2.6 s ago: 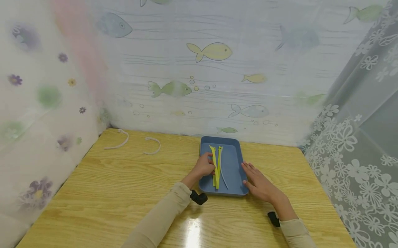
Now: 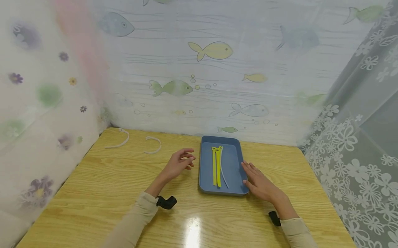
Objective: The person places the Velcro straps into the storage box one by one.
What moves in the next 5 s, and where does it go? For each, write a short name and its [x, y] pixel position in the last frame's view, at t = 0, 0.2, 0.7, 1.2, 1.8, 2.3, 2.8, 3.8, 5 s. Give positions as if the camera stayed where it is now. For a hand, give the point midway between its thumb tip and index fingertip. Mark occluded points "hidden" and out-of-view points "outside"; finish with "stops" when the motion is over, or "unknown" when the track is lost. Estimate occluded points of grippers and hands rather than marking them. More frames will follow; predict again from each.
left hand: [192, 154] [188, 155] [179, 157] [169, 153] [159, 147] [158, 140] [158, 142] [155, 149] [154, 149]

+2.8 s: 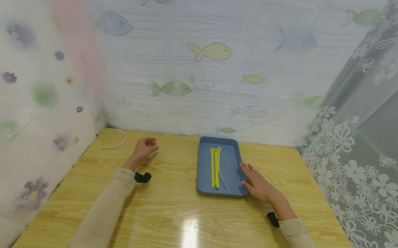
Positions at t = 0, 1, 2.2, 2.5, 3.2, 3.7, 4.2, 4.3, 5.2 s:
white Velcro strap: [157, 145] [154, 146] [155, 147] [155, 148] [159, 151] [164, 153] [168, 152] [169, 152] [177, 148]
left hand: [156, 143] [153, 150] [152, 150] [152, 150] [156, 150] [161, 153] [164, 153] [166, 153] [174, 149]

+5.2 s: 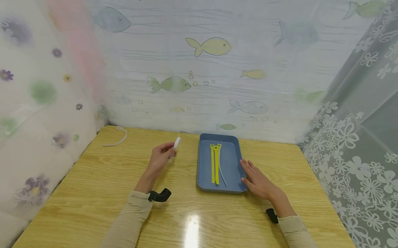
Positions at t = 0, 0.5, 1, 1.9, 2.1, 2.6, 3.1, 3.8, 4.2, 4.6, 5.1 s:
white Velcro strap: [176, 145] [182, 142] [189, 143] [211, 156] [212, 158] [214, 160] [218, 159] [222, 159] [224, 160] [230, 163] [230, 163]
left hand: [174, 146] [181, 145] [188, 147] [210, 158] [211, 160] [213, 160] [217, 158] [220, 158] [221, 159] [221, 158] [218, 157]

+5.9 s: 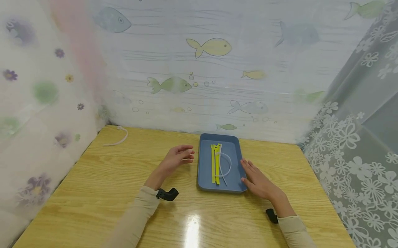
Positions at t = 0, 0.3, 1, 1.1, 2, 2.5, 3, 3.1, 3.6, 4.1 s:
white Velcro strap: [124, 139] [124, 139] [124, 139] [124, 139] [124, 139] [124, 139] [124, 139] [126, 132] [127, 122] [127, 129]
left hand: [190, 149] [171, 147] [135, 146] [131, 145] [113, 136] [117, 133] [119, 132] [120, 131] [124, 127] [125, 133]

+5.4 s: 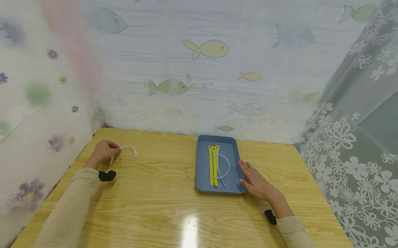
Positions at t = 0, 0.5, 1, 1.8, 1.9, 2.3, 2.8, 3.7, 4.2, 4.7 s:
white Velcro strap: [122, 147] [117, 144] [117, 141] [118, 131] [117, 131] [118, 131] [126, 136] [136, 139] [142, 136] [151, 129]
left hand: [118, 149] [114, 148] [115, 146] [117, 136] [117, 136] [119, 135] [126, 140] [136, 142] [143, 140] [151, 135]

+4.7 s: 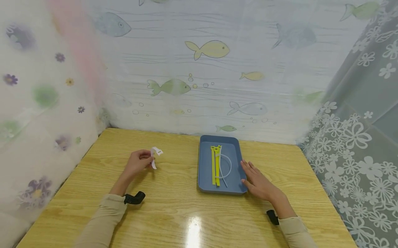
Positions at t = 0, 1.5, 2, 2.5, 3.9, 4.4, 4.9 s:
white Velcro strap: [153, 152] [188, 160] [198, 160] [205, 159] [215, 159] [219, 163] [228, 174]
left hand: [151, 155] [187, 164] [196, 166] [204, 166] [213, 164] [216, 168] unknown

